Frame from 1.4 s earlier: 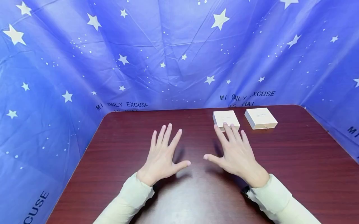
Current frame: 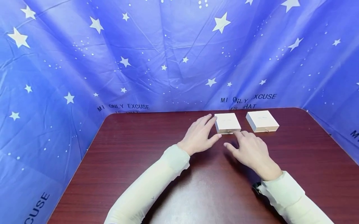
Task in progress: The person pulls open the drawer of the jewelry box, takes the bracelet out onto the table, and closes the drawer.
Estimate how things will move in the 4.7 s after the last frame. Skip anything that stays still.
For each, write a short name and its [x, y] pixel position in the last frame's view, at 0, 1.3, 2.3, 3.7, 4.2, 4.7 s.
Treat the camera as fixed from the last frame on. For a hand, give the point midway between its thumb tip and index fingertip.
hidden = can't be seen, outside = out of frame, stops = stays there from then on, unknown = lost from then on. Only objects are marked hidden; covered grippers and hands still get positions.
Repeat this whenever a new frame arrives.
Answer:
left hand: [223, 126] [229, 120] [228, 121] [228, 121] [227, 122] [225, 122]
right hand: [235, 139] [239, 133] [239, 129] [237, 134] [237, 135] [235, 135]

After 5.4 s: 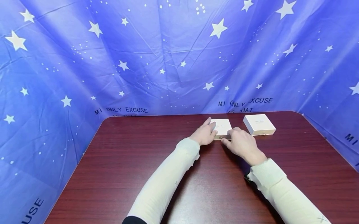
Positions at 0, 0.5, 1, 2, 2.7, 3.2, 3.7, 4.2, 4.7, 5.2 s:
small white jewelry box: [221, 129] [220, 130] [219, 130] [216, 131] [214, 132] [212, 132] [210, 132] [208, 134] [206, 134] [205, 135]
right hand: [231, 139] [230, 138] [229, 138] [226, 140] [225, 141] [223, 141] [221, 142] [219, 142] stops

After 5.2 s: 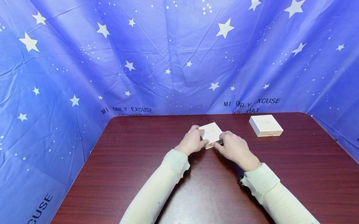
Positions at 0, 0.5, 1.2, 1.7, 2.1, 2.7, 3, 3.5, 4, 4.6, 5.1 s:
small white jewelry box: [210, 135] [210, 136] [209, 136] [208, 137] [208, 137] [206, 138] [206, 138] [205, 139] stops
left hand: [211, 136] [211, 137] [210, 139] [209, 141] [209, 142] [206, 146] [205, 145] [204, 145] [203, 144] stops

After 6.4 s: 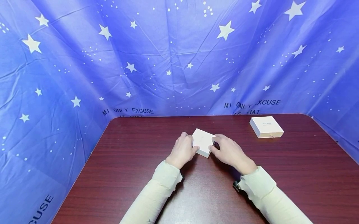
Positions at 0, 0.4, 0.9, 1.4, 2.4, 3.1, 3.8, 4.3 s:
small white jewelry box: [203, 142] [201, 143] [199, 143] [195, 144] [190, 144] stops
left hand: [200, 147] [199, 149] [196, 150] [192, 150] [188, 150] stops
right hand: [216, 143] [214, 144] [211, 145] [207, 145] [202, 147] [202, 147] stops

